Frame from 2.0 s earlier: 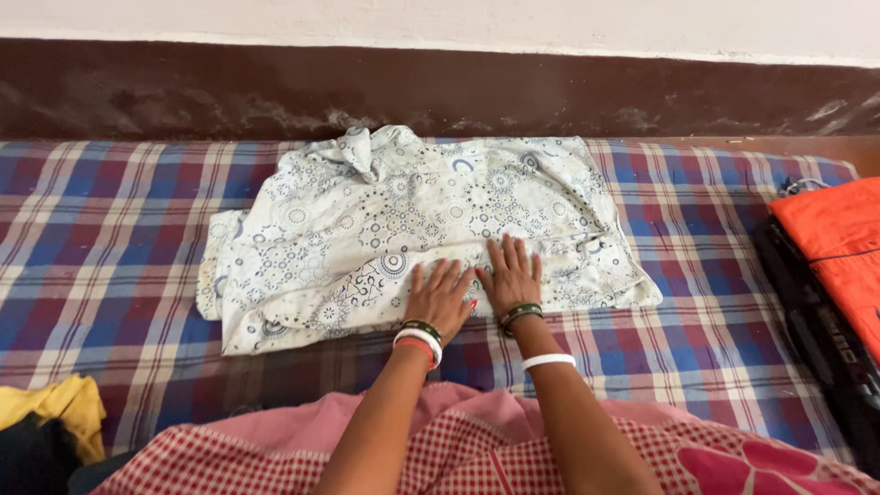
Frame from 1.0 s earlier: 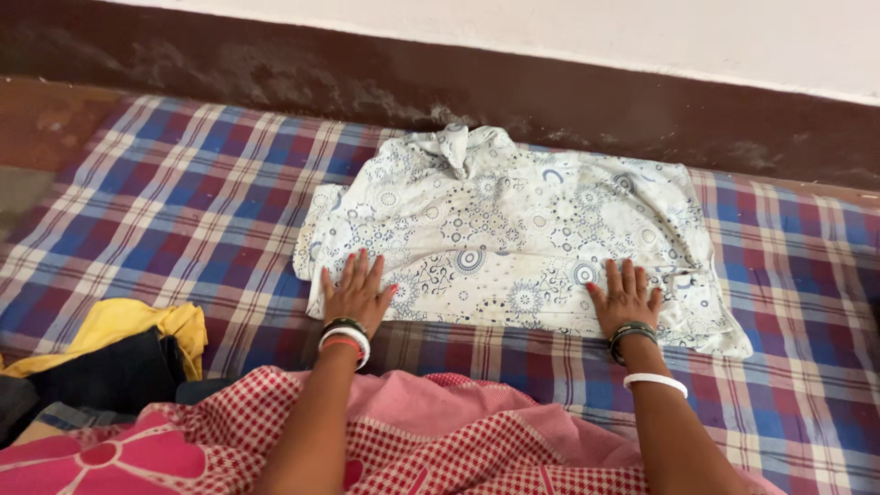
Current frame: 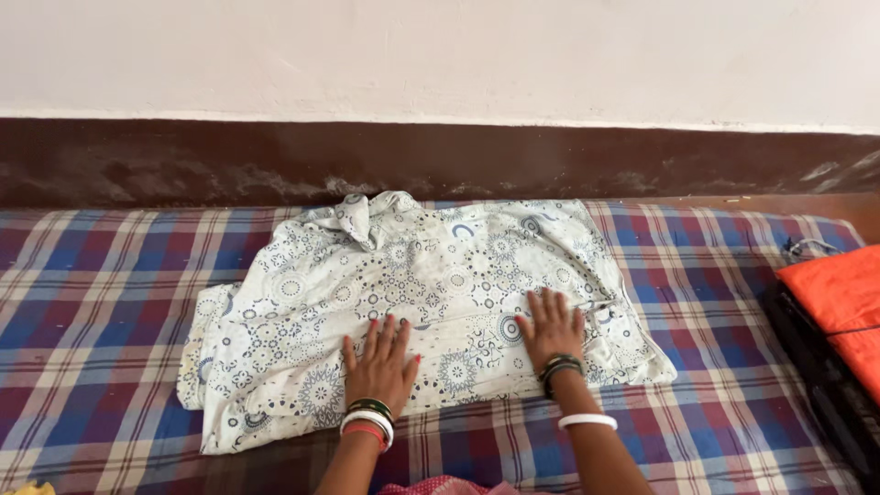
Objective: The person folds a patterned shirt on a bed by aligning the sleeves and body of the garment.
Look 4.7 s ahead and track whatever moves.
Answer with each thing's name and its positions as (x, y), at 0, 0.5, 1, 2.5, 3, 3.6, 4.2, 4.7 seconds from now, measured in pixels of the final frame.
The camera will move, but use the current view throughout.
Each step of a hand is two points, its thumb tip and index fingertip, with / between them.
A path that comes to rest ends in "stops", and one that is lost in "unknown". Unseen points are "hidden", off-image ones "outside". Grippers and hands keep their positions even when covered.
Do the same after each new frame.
left hand: (416, 356)/(405, 321) (378, 273)/(366, 267) (363, 239)/(362, 233) (327, 264)/(344, 269) (315, 266)/(325, 267) (323, 276)/(316, 263) (275, 284)/(261, 257) (270, 271)/(255, 265)
right hand: (516, 320)/(530, 292) (531, 305)/(550, 288) (528, 307)/(545, 291) (412, 260)/(432, 271) (400, 255)/(388, 249) (402, 301)/(407, 294) (412, 313)/(416, 314) (410, 314)/(417, 311)

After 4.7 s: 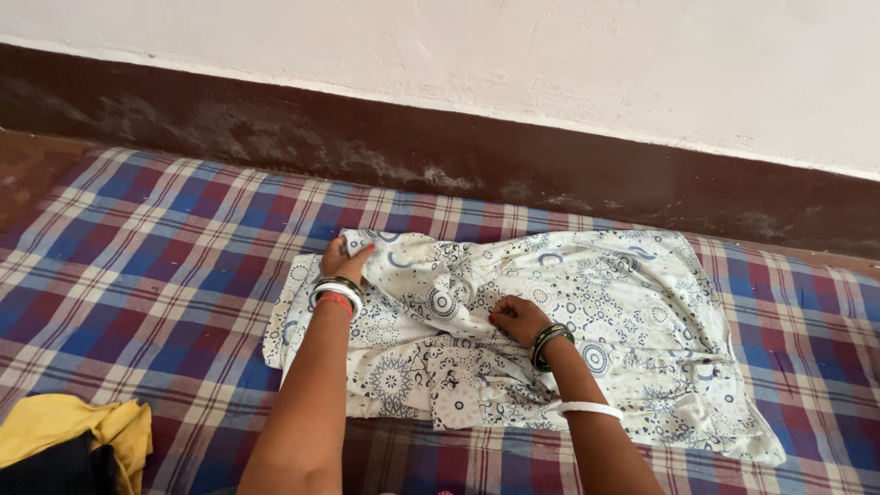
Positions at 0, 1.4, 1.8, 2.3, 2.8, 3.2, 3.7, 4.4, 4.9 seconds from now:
white shirt with blue circle pattern: (520, 341) (511, 330) (500, 325) (492, 317) (493, 317) (494, 326) (497, 331) stops
left hand: (365, 247)/(351, 239) (474, 249)/(477, 246) (475, 239)/(477, 238) (471, 231)/(470, 226) (473, 204)/(479, 199) (463, 276)/(479, 269) (465, 310)/(484, 307) (585, 310)/(583, 276) (552, 313)/(545, 277)
right hand: (491, 319)/(498, 317) (543, 253)/(541, 236) (622, 250)/(634, 240) (672, 237)/(680, 232) (702, 241)/(699, 234) (706, 305)/(700, 293) (715, 337)/(710, 334) (613, 294)/(623, 276) (662, 295)/(683, 278)

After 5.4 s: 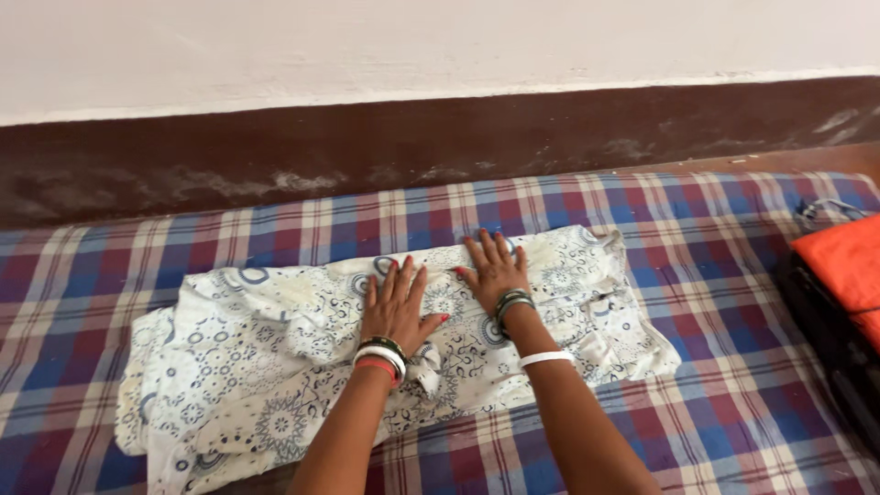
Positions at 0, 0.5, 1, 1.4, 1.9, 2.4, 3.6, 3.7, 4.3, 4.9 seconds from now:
white shirt with blue circle pattern: (392, 344) (411, 341) (409, 347) (422, 351) (422, 350) (416, 349) (420, 350) (420, 349) (412, 350) (402, 357)
left hand: (442, 312)/(420, 268) (444, 338)/(413, 326) (352, 304)/(330, 295) (255, 296)/(231, 310) (226, 302)/(196, 312) (256, 296)/(244, 294) (286, 323)/(243, 284) (280, 318)/(238, 285) (267, 297)/(237, 286) (391, 298)/(360, 261)
right hand: (455, 269)/(466, 237) (427, 263)/(440, 231) (395, 291)/(406, 252) (344, 307)/(323, 276) (327, 318)/(330, 273) (330, 314)/(333, 269) (306, 295)/(308, 268) (294, 311)/(296, 275) (376, 281)/(390, 246) (461, 270)/(490, 235)

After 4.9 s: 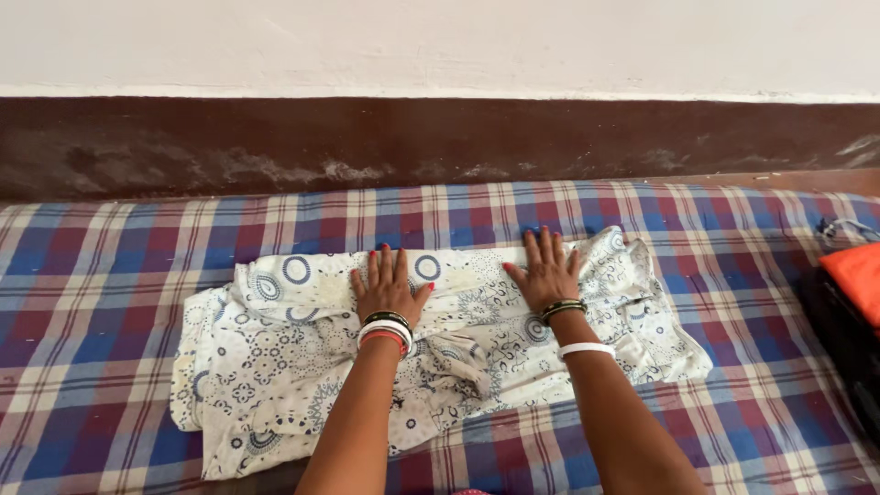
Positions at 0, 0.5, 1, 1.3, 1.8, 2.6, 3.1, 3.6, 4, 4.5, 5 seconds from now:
white shirt with blue circle pattern: (440, 344) (422, 335) (420, 335) (421, 336) (434, 334) (435, 345) (446, 358) (443, 335) (442, 331) (435, 331) (434, 330)
left hand: (432, 284)/(401, 247) (413, 282)/(395, 256) (409, 285)/(382, 249) (405, 286)/(377, 251) (390, 301)/(379, 282) (373, 371)/(362, 315) (352, 334)/(346, 300) (330, 319)/(318, 331) (380, 333)/(373, 311) (344, 287)/(341, 276) (336, 283)/(335, 271)
right hand: (502, 261)/(530, 228) (541, 262)/(568, 244) (554, 260)/(579, 250) (570, 260)/(595, 238) (516, 294)/(531, 268) (465, 313)/(468, 288) (578, 252)/(572, 266) (516, 300)/(514, 278) (431, 335)/(422, 315) (499, 261)/(511, 251) (529, 237)/(545, 237)

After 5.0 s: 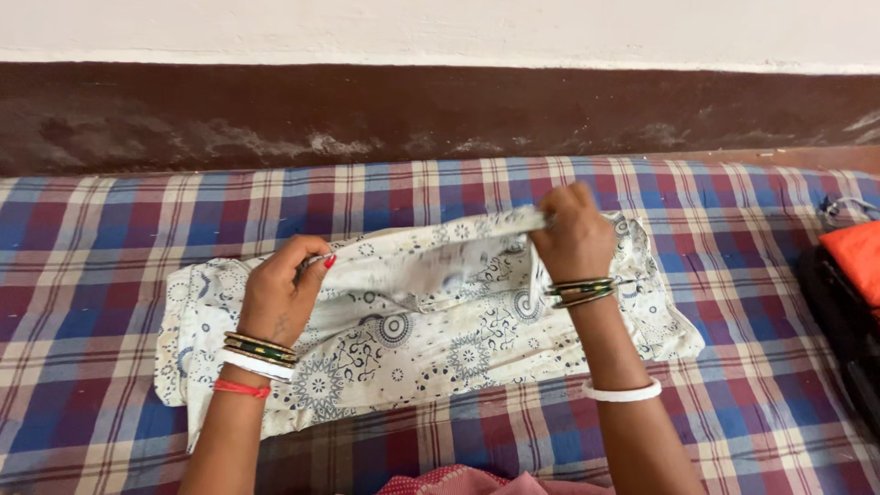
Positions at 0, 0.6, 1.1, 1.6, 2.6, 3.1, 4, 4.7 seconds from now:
left hand: (328, 264)/(328, 252) (326, 302)/(328, 294) (306, 299)/(307, 298) (313, 310)/(315, 306) (306, 363)/(308, 358) (375, 287)/(368, 274) (337, 305)/(299, 270) (335, 308)/(299, 274)
right hand: (529, 219)/(545, 219) (488, 236)/(515, 218) (587, 242)/(587, 250) (604, 230)/(596, 253) (581, 258)/(599, 256) (570, 252)/(606, 228) (486, 258)/(510, 231) (455, 276)/(474, 243)

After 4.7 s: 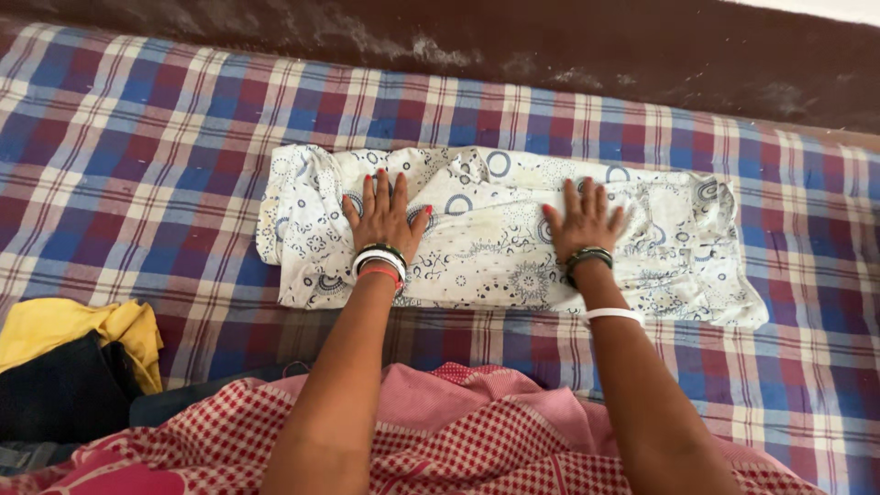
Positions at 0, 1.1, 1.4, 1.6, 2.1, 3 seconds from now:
left hand: (427, 211)/(399, 173) (422, 193)/(406, 177) (453, 169)/(436, 174) (438, 169)/(428, 170) (509, 206)/(481, 167) (502, 211)/(471, 166)
right hand: (545, 204)/(569, 178) (577, 210)/(603, 184) (578, 208)/(603, 183) (576, 208)/(600, 183) (580, 208)/(605, 181) (562, 202)/(584, 167)

